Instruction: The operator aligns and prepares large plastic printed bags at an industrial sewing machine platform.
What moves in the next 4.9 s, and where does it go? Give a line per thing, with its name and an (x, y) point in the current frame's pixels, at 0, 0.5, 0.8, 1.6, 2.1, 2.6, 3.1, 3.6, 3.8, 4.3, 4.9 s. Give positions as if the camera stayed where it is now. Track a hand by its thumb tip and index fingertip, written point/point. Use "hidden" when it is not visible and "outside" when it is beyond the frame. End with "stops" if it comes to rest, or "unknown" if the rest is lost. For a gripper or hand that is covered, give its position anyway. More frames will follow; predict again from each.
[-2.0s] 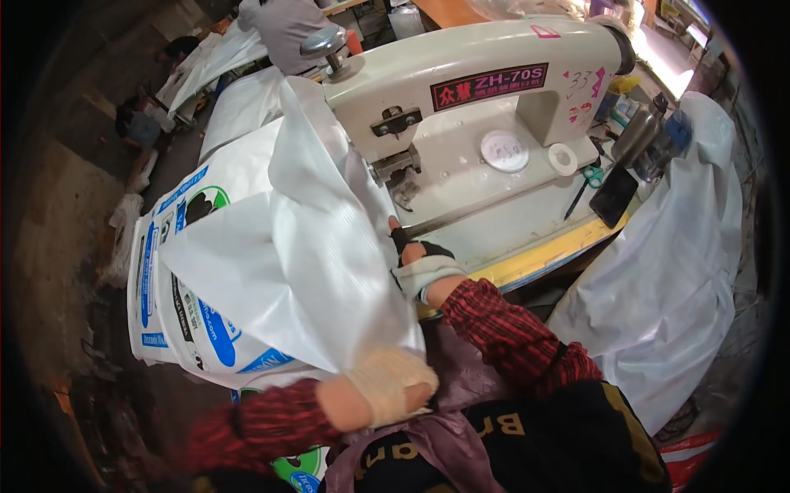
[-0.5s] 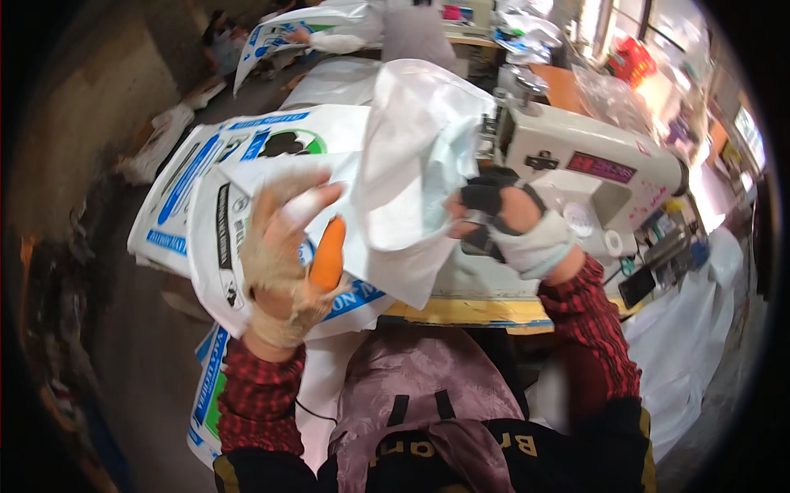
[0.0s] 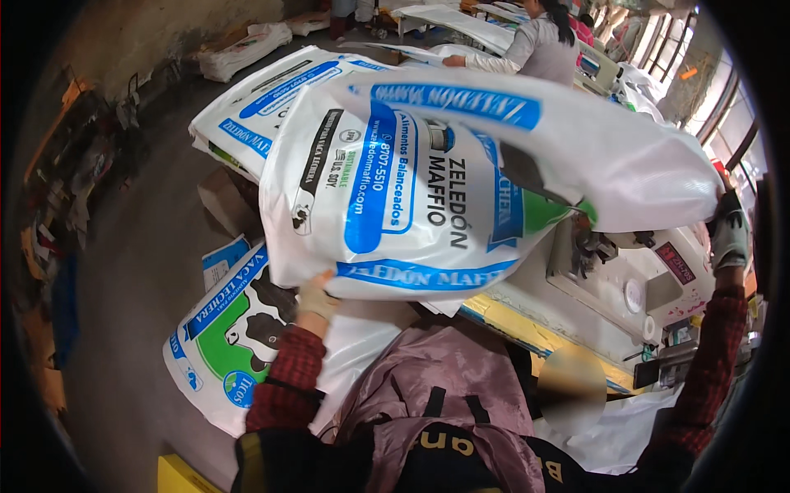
white woven bag with cow print: (463, 185) (205, 339) (235, 328) (288, 333) (281, 335) (275, 338) (283, 338) (276, 342) (296, 333) (283, 327) (278, 330)
left hand: (323, 276)/(320, 274) (76, 347)/(99, 309) (186, 403)/(191, 394) (241, 444)/(241, 436) (268, 458)/(258, 457) (309, 463)/(295, 448) (278, 458)/(277, 464) (276, 457)/(271, 464) (286, 447)/(281, 439) (214, 417)/(221, 415) (219, 408)/(223, 422)
right hand: (725, 187)/(716, 173) (517, 168)/(511, 166) (416, 266)/(414, 253) (426, 328)/(430, 324) (416, 315)/(427, 311) (419, 315)/(426, 311) (435, 317)/(439, 313) (426, 314)/(434, 314) (431, 317)/(438, 319) (447, 319)/(454, 322) (440, 320)/(446, 319)

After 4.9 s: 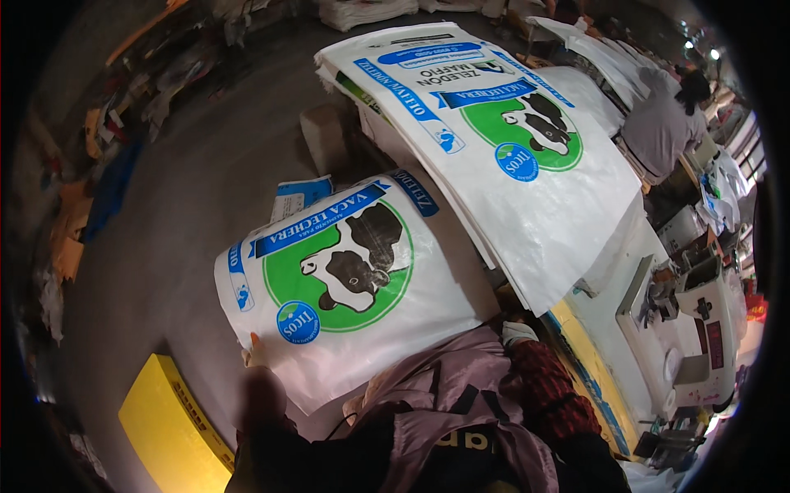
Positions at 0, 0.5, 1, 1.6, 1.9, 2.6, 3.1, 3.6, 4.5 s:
white woven bag with cow print: (358, 277) (380, 290) (453, 339) stops
white woven bag with cow print: (512, 136) (512, 136) (511, 132) (545, 183) (562, 201) (550, 219) (559, 244) (545, 268) (571, 250)
left hand: (253, 333)/(249, 347) (260, 289)/(248, 297) (582, 229)/(576, 211) (601, 240)/(587, 239) (597, 196)/(591, 195) (663, 199)/(650, 187) (666, 237)/(669, 229) (628, 271)/(630, 266) (561, 426)/(572, 408)
right hand: (502, 323)/(506, 324) (500, 331)/(504, 333) (546, 345)/(540, 337) (586, 301)/(585, 299) (596, 329)/(621, 320) (643, 293)/(647, 281) (562, 369)/(574, 352) (553, 405)/(555, 391) (575, 363)/(595, 346)

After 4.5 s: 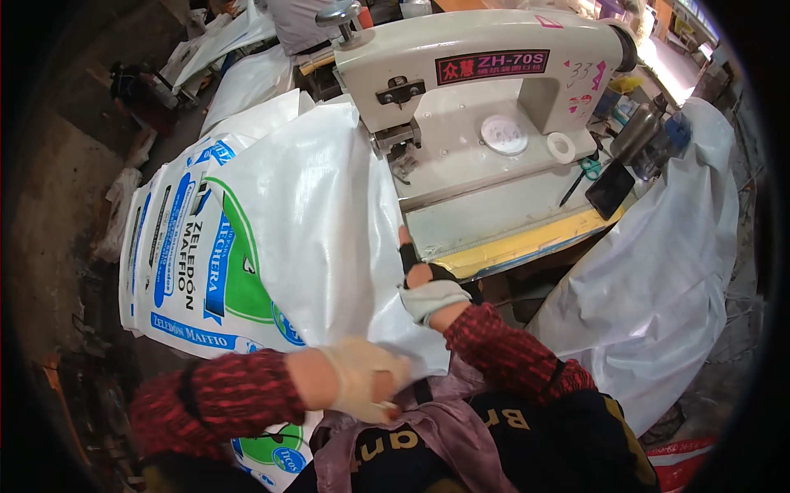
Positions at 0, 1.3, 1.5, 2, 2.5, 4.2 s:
white woven bag with cow print: (290, 246) (286, 227) (284, 236) (295, 229) (295, 229) (262, 197)
left hand: (391, 409)/(390, 380) (366, 407)/(365, 374) (404, 372)/(400, 353) (416, 387)/(406, 372) (416, 389)/(409, 377) (415, 272)/(409, 260)
right hand: (405, 294)/(410, 252) (404, 286)/(401, 256) (394, 242)/(388, 213) (408, 284)/(408, 264) (398, 295)/(400, 269) (410, 237)/(414, 236)

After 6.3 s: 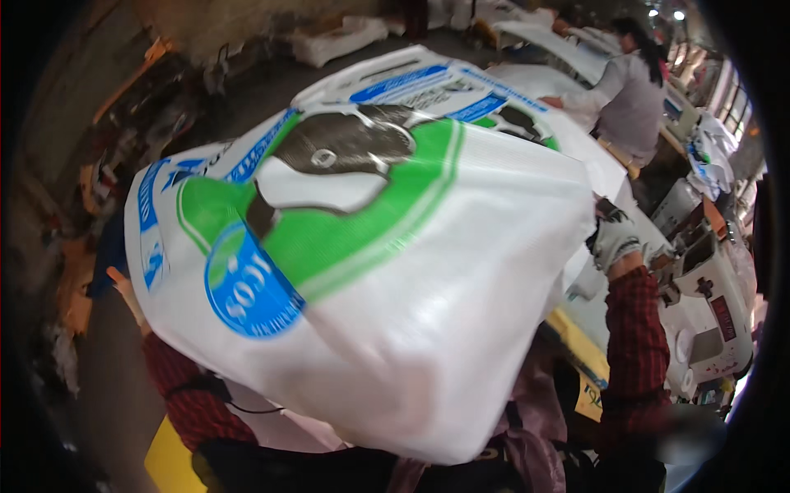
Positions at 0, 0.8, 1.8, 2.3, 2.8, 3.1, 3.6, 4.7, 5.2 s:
white woven bag with cow print: (364, 259) (352, 314) (382, 346) (379, 326) (375, 326) (376, 324) (416, 383) stops
white woven bag with cow print: (444, 99) (444, 99) (444, 99) (444, 99) (444, 99) (444, 99) (476, 195) (491, 224) (501, 230)
left hand: (117, 263)/(160, 242) (245, 377)/(251, 374) (289, 451)/(279, 451) (313, 452)/(307, 447) (319, 453)/(317, 457) (331, 438)/(325, 435) (528, 277)/(532, 261) (541, 173)/(544, 158) (655, 200)/(633, 208)
right hand: (592, 219)/(588, 205) (503, 344)/(505, 336) (491, 314)/(495, 314) (493, 314)/(500, 311) (491, 314)/(498, 310) (496, 316)/(503, 311) (489, 315)/(495, 308) (601, 312)/(603, 307) (606, 341)/(609, 325)

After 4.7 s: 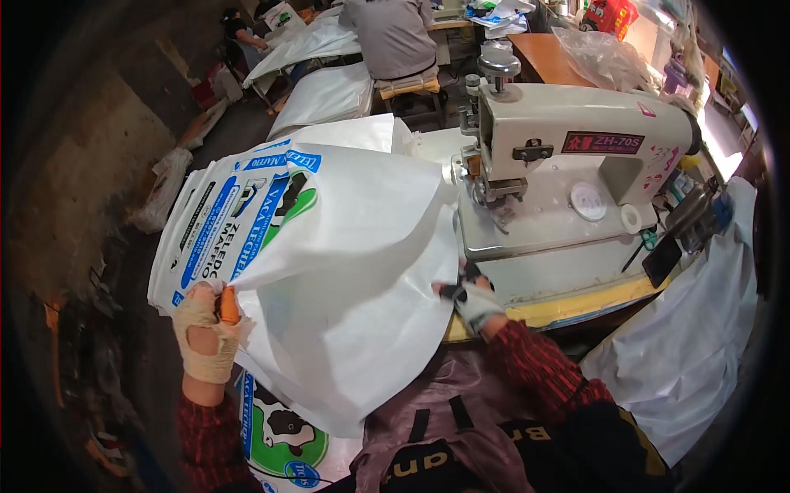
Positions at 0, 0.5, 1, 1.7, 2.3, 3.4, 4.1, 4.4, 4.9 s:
white woven bag with cow print: (339, 265) (354, 266) (366, 275) (404, 264) (383, 252) (413, 277) (403, 257) (414, 240) (401, 241)
left hand: (223, 299)/(215, 289) (368, 161)/(363, 188) (340, 78)/(317, 80) (441, 186)/(428, 179) (455, 361)/(450, 340) (520, 442)/(518, 431) (497, 408)/(495, 397) (444, 387)/(441, 379) (489, 409)/(484, 398)
right hand: (438, 285)/(447, 271) (470, 301)/(460, 286) (464, 328)/(460, 321) (481, 348)/(491, 343) (475, 257)/(482, 257) (484, 356)/(479, 339) (476, 291)/(481, 259) (484, 320)/(486, 291) (481, 326)/(479, 308)

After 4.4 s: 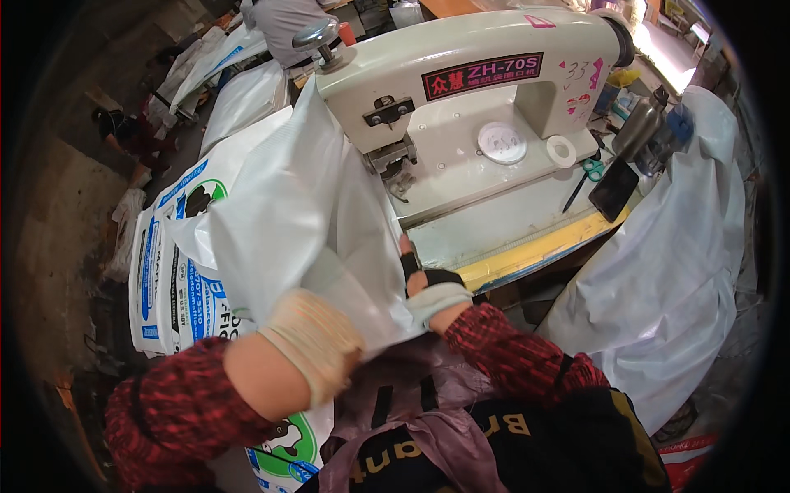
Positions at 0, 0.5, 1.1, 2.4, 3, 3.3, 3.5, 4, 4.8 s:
white woven bag with cow print: (296, 240) (291, 242) (292, 237) (263, 245) (265, 235) (277, 254) (269, 248) (288, 263) (229, 210)
left hand: (348, 385)/(345, 376) (427, 391)/(420, 380) (296, 222)/(260, 206) (362, 183)/(356, 176) (342, 181)/(327, 180) (274, 240)/(264, 229) (342, 360)/(344, 345) (421, 389)/(419, 379) (286, 219)/(286, 218)
right hand: (406, 297)/(404, 264) (404, 304)/(400, 285) (403, 269)/(398, 229) (405, 276)/(401, 233) (398, 229)/(395, 201) (396, 222)/(394, 203) (394, 224)/(398, 201) (394, 282)/(394, 270) (400, 242)/(406, 251)

